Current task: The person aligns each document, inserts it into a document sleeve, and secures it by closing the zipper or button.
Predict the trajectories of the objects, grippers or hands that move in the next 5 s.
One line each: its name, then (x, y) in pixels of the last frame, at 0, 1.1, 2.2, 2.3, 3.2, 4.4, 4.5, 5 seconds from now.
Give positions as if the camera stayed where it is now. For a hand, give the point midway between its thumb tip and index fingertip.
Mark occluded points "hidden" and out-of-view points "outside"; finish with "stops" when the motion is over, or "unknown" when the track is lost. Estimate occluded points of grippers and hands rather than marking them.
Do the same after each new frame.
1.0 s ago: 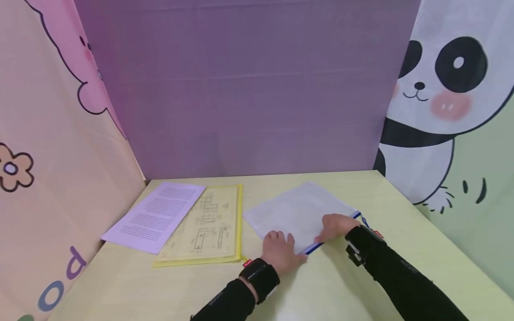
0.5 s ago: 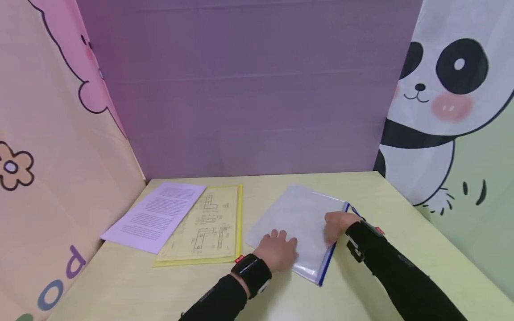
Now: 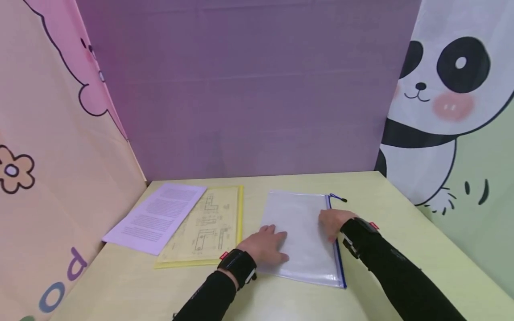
clear document sleeve with blue zipper: (300, 232) (291, 223) stops
left hand: (289, 246) (285, 240) (207, 214) (198, 217) (176, 233) stops
right hand: (330, 233) (303, 249) stops

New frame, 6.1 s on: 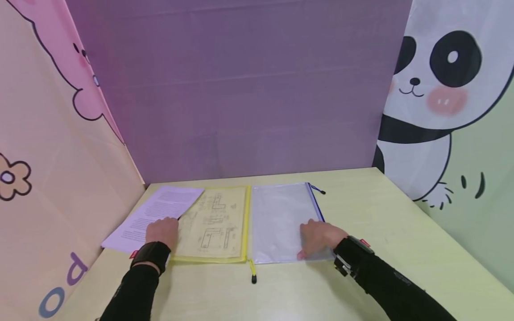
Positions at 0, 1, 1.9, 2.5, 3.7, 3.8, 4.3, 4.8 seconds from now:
stack of printed white pages: (155, 215) (171, 190) (226, 196) (267, 214) (277, 217) (277, 213) (279, 187) hidden
left hand: (174, 229) (162, 182) (212, 178) (267, 198) (250, 211) (251, 207) (252, 189) unknown
right hand: (302, 246) (301, 245) (296, 239) (280, 197) (298, 208) (298, 206) (302, 190) unknown

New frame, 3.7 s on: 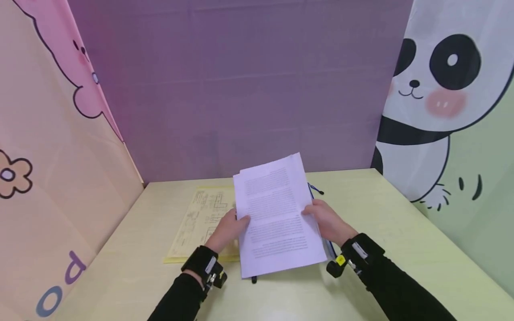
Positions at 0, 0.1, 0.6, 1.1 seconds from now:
stack of printed white pages: (277, 217) (276, 213) (279, 187) hidden
left hand: (249, 211) (250, 207) (251, 189) unknown
right hand: (298, 208) (298, 206) (302, 191) unknown

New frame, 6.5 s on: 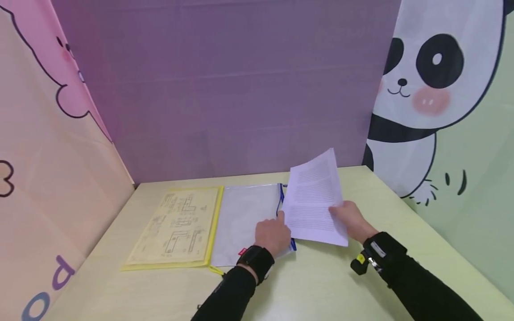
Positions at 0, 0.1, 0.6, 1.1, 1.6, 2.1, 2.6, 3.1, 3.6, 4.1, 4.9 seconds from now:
stack of printed white pages: (315, 202) (315, 204) (314, 213) (314, 214) (310, 214) (308, 214) (303, 215) (300, 216) (300, 217) (292, 214) (283, 217)
left hand: (284, 222) (284, 221) (283, 236) (286, 232) (290, 237) (288, 236) stops
right hand: (332, 209) (331, 211) (330, 220) (328, 220) (325, 218) (324, 217) (319, 219) (319, 221) (331, 224) (324, 222) (314, 226)

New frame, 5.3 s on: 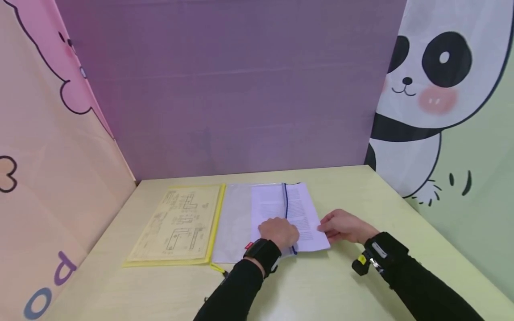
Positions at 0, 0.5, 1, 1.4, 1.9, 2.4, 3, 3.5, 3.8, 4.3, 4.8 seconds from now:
stack of printed white pages: (284, 216) (280, 215) (271, 216) (270, 215) (268, 216) (258, 217) (254, 217) stops
left hand: (288, 234) (289, 234) (289, 233) (289, 233) (290, 233) (289, 234) (289, 232) (288, 230) (289, 231) (287, 231) (269, 232)
right hand: (319, 228) (313, 229) (304, 229) (306, 231) (304, 233) (293, 231) (289, 234) (286, 234) (286, 235) (288, 235) (291, 236)

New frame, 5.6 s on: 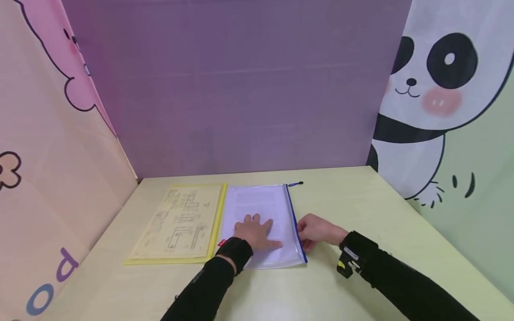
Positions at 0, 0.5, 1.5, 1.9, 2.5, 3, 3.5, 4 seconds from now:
right hand: (299, 239) (302, 222) (294, 186) (293, 190) (296, 190) (291, 191) (289, 193) (292, 201)

